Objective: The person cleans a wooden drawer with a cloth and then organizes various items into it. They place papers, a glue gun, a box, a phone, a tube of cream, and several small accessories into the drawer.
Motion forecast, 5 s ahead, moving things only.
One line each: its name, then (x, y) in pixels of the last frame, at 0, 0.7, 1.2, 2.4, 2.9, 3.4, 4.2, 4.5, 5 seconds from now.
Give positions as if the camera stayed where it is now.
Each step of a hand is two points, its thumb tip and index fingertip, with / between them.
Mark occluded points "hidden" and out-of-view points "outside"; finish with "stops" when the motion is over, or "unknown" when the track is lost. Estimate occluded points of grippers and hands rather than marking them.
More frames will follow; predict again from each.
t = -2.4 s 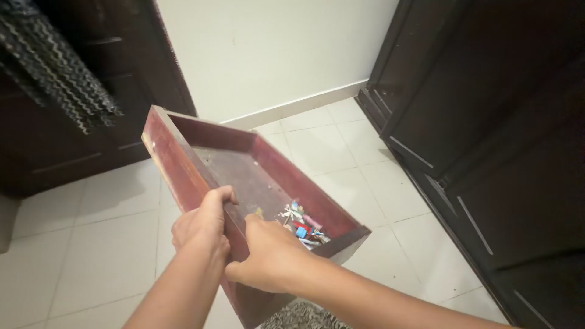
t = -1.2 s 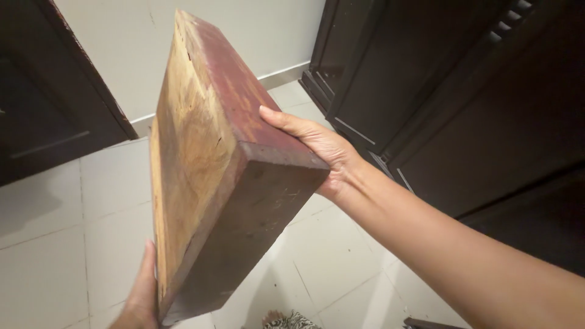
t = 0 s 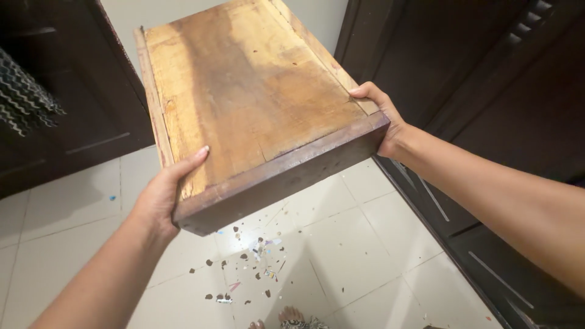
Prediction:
wooden drawer: (261, 114) (261, 99) (266, 102) (297, 152) (347, 220) (387, 319) outside outside outside
left hand: (204, 152)/(211, 147) (186, 129)/(193, 124) (191, 133)/(198, 130) (236, 193)/(252, 199) (313, 159)/(357, 169) (415, 266)/(319, 259) outside/(368, 290) outside/(385, 285) outside
right hand: (354, 90)/(332, 101) (366, 69)/(329, 77) (371, 78)/(337, 88) (376, 93)/(364, 111) (356, 258)/(400, 204) outside outside outside unknown

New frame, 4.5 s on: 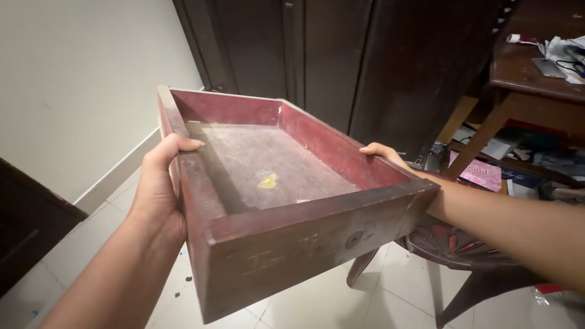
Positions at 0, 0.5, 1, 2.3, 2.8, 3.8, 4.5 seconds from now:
wooden drawer: (279, 187) (384, 152) outside outside outside outside outside
left hand: (191, 143)/(206, 144) (305, 96)/(332, 113) (536, 75)/(552, 104) outside outside outside outside
right hand: (359, 147)/(334, 162) (538, 129)/(477, 127) outside outside outside outside outside

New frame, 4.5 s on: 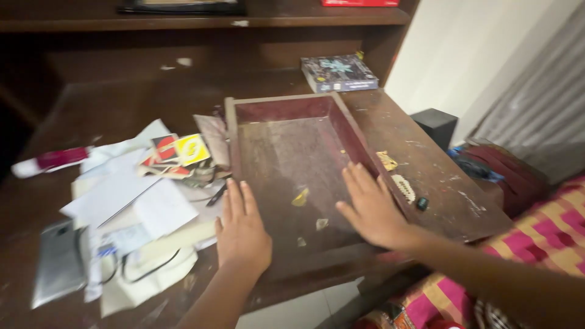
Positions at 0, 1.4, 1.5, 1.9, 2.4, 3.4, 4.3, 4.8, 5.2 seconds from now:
dark gray checked cloth: hidden hidden hidden hidden hidden outside (76, 198) (242, 144) (289, 154)
left hand: (258, 233)/(242, 182) outside outside outside outside outside (30, 229)/(7, 170) (217, 141)/(207, 117) (271, 166)/(238, 127)
right hand: (341, 206)/(349, 171) outside outside outside outside outside (88, 164)/(95, 129) (277, 108)/(252, 120) (302, 124)/(296, 104)

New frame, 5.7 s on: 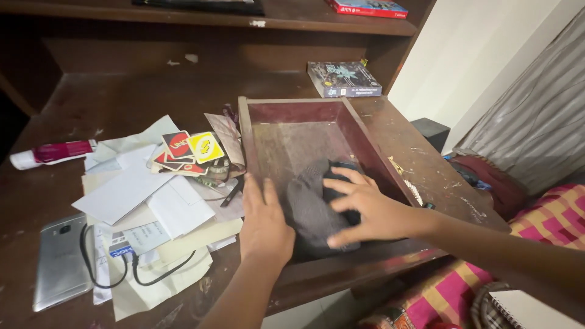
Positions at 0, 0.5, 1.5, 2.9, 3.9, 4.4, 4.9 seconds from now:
dark gray checked cloth: (324, 208) (336, 215) (358, 188) (313, 160) (351, 185) (337, 225) (359, 219)
left hand: (279, 225)/(265, 176) (284, 243)/(259, 190) (272, 242)/(254, 191) (277, 239)/(252, 190) (266, 238)/(252, 189) stops
right hand: (336, 248)/(334, 217) (322, 262)/(308, 240) (339, 160)/(354, 158) (271, 143)/(284, 123) (348, 168)/(359, 161) (350, 220)/(346, 212) (371, 223)/(371, 210)

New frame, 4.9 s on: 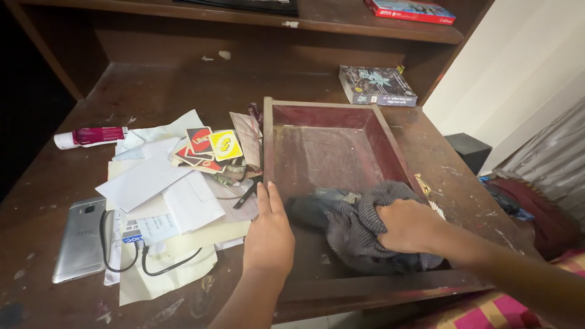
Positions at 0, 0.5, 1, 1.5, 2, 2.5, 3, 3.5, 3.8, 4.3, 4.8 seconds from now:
dark gray checked cloth: (370, 228) (321, 231) (306, 158) (338, 160) (317, 153) (321, 164) (329, 216) (368, 204) (355, 156) (289, 139) outside
left hand: (275, 233)/(264, 184) (278, 233)/(268, 182) (278, 224)/(266, 180) (279, 226)/(268, 182) (280, 226)/(267, 183) (277, 228)/(265, 181) (279, 233)/(269, 177) (340, 208)/(337, 164) (353, 154)/(327, 134) (289, 123)/(300, 137) outside
right hand: (383, 234)/(384, 220) (302, 210)/(297, 218) (309, 108)/(303, 113) (346, 132)/(350, 122) (289, 133)/(284, 125) (316, 201)/(306, 195) (362, 245)/(339, 224) (389, 169)/(370, 159) (399, 205)/(385, 150) (321, 111)/(298, 129) (82, 247)/(113, 210)

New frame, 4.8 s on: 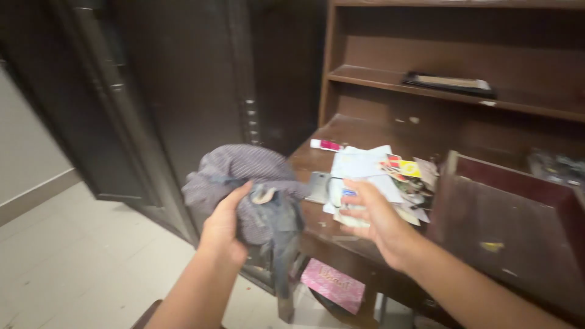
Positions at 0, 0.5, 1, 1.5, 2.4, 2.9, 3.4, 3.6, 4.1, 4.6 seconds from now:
dark gray checked cloth: (247, 196) (87, 281) hidden hidden hidden hidden hidden hidden hidden hidden
stack of papers and envelopes: (366, 174) (366, 174) (366, 174) (366, 174) (366, 174) (366, 174) (366, 174) (366, 174) (356, 157) (357, 161)
left hand: (248, 182)/(256, 181) (122, 269)/(135, 270) (340, 205)/(342, 202) (408, 214)/(408, 214) (366, 194)/(368, 194) (371, 224)/(370, 195) (369, 237)/(364, 198) (366, 229)/(367, 199) (350, 195)/(360, 197) (336, 176)/(325, 182)
right hand: (347, 186)/(343, 186) (283, 258)/(291, 253) (388, 239)/(383, 246) (482, 227)/(471, 236) (383, 219)/(385, 217) (378, 238)/(376, 195) (388, 234)/(374, 198) (390, 227)/(374, 200) (372, 210)/(364, 182) (375, 187)/(384, 186)

